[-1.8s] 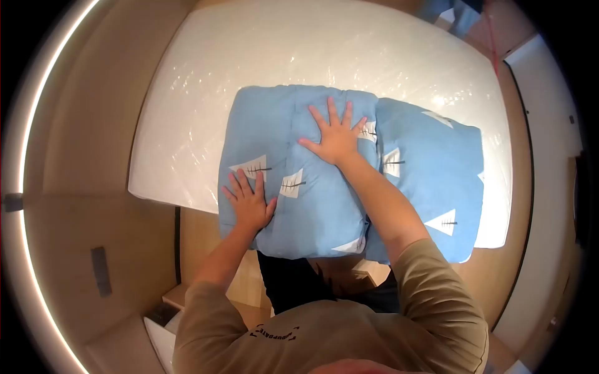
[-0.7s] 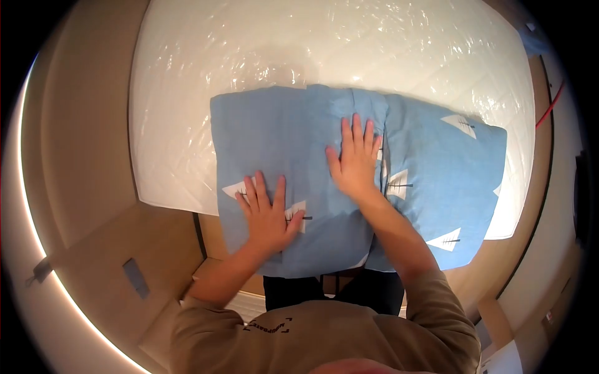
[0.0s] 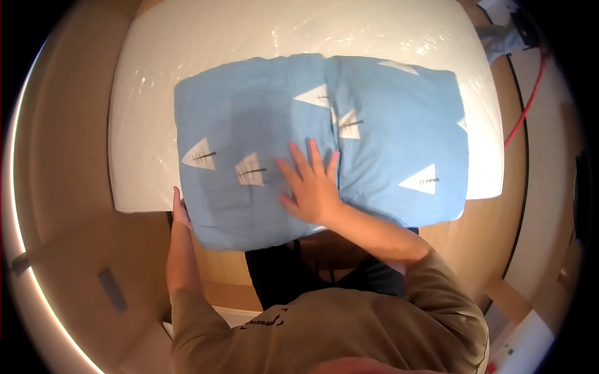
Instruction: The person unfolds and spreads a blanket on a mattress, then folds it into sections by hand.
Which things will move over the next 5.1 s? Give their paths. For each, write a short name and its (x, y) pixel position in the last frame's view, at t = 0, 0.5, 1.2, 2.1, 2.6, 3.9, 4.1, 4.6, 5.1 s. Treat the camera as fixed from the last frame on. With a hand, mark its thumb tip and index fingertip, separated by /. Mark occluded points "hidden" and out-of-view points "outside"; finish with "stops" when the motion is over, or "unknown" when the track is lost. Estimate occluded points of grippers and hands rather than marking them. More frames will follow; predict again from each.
blue blanket with white tree pattern: (320, 148) (404, 242) (489, 244) (474, 211) (454, 167) (282, 248) (278, 229) (255, 198) (235, 182)
left hand: (177, 187)/(198, 185) (286, 345)/(263, 285) (493, 254)/(500, 235) (451, 252)/(476, 231) (397, 100)/(382, 94) (286, 227)/(246, 198) (293, 207)/(277, 181) (278, 183)/(263, 154) (264, 171)/(247, 138)
right hand: (283, 200)/(280, 163) (373, 247)/(388, 216) (489, 290)/(507, 282) (489, 211)/(501, 195) (479, 209)/(494, 195) (338, 263)/(368, 231) (282, 203)/(302, 165) (272, 142)/(284, 111) (254, 133)/(262, 98)

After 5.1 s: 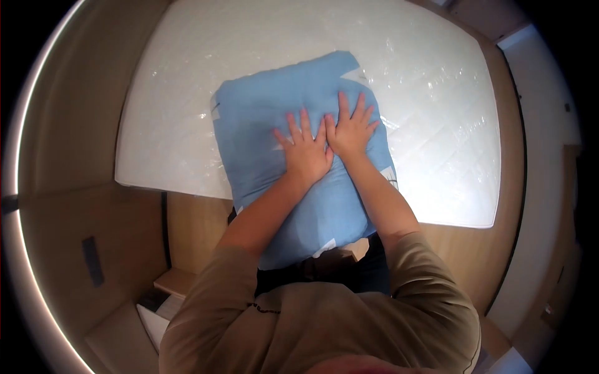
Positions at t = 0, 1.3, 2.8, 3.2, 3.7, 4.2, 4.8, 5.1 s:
blue blanket with white tree pattern: (301, 154) (333, 190) (407, 170) (417, 188) (416, 175) (389, 215) (349, 165) (352, 155)
left hand: (330, 149)/(326, 119) (256, 223)/(275, 214) (367, 190)/(352, 173) (394, 242)/(398, 206) (374, 293)/(387, 285) (343, 294)/(349, 282) (323, 292)/(326, 281) (274, 230)/(256, 216)
right hand: (328, 118)/(342, 95) (396, 181)/(379, 184) (441, 177)/(430, 187) (455, 206)/(438, 208) (461, 220)/(442, 211) (360, 262)/(367, 229) (482, 182)/(483, 180) (459, 230)/(455, 234)

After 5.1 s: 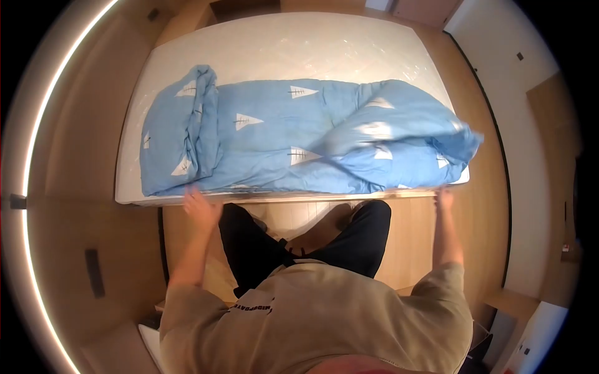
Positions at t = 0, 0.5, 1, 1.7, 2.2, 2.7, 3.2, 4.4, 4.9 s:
blue blanket with white tree pattern: (304, 136) (236, 134) (257, 130) (253, 50) (267, 99) (251, 113) (255, 191) (281, 151) hidden
left hand: (216, 199)/(195, 184) (92, 164)/(88, 168) (183, 166)/(162, 148) (138, 51)/(129, 52) (210, 113)/(216, 98) (173, 195)/(173, 179) (206, 303)/(202, 296) (150, 264)/(157, 259) unknown
right hand: (441, 185)/(439, 191) (425, 157)/(421, 168) (420, 160)/(414, 164) (406, 12)/(407, 11) (358, 101)/(357, 90) (421, 190)/(418, 180) (388, 299)/(381, 300) (438, 251)/(429, 244) unknown

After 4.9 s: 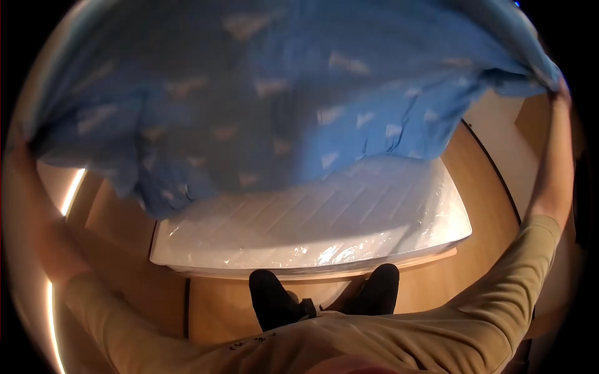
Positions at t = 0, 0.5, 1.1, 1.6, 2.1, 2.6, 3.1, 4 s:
blue blanket with white tree pattern: (281, 93) (317, 153) (326, 200) (293, 140) (306, 104) (319, 252) (334, 251) (335, 219)
left hand: (34, 129)/(27, 120) (65, 247)/(59, 240) (209, 319)/(215, 312) (118, 117)/(114, 113) unknown

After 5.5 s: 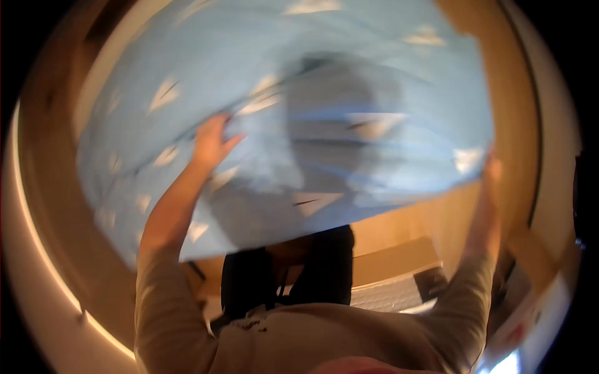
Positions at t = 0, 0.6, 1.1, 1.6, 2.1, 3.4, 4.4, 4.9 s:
blue blanket with white tree pattern: (285, 122) (186, 174) (165, 179) (176, 161) (166, 169) (200, 146) (171, 159) (171, 189)
left hand: (238, 138)/(225, 121) (148, 265)/(151, 267) (145, 271)/(144, 265) (142, 263)/(146, 252) (136, 258)/(137, 252) (140, 234)/(131, 228) (147, 197)/(135, 198) (136, 197)/(126, 198)
right hand: (489, 152)/(493, 143) (342, 216)/(337, 202) (298, 231)/(318, 214) (309, 259)/(319, 253) (298, 284)/(313, 278) (215, 191)/(197, 172) (116, 87)/(117, 69) (113, 243)/(104, 239)

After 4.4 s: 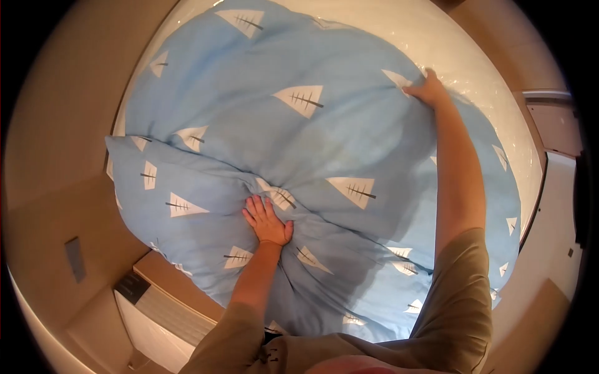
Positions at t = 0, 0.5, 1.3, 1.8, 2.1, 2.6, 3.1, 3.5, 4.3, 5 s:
blue blanket with white tree pattern: (309, 178) (323, 283) (321, 317) (256, 286) (267, 269) (351, 302) (404, 303) (405, 298) (300, 302) (200, 232)
left hand: (288, 221)/(263, 199) (290, 220)/(265, 200) (153, 247)/(111, 235) (126, 260)/(130, 248) (176, 266)/(191, 255) (173, 264)/(184, 251) (175, 268)/(185, 255) (171, 267)/(183, 251) (147, 269)/(148, 254) (147, 228)/(153, 215)
right hand: (405, 86)/(420, 71) (365, 350)/(362, 346) (322, 328)/(322, 313) (321, 337)/(324, 327) (369, 331)/(377, 327) (448, 295)/(466, 297) (484, 297)/(493, 289) (431, 335)/(425, 331) (423, 344)/(421, 335) (328, 243)/(355, 221)

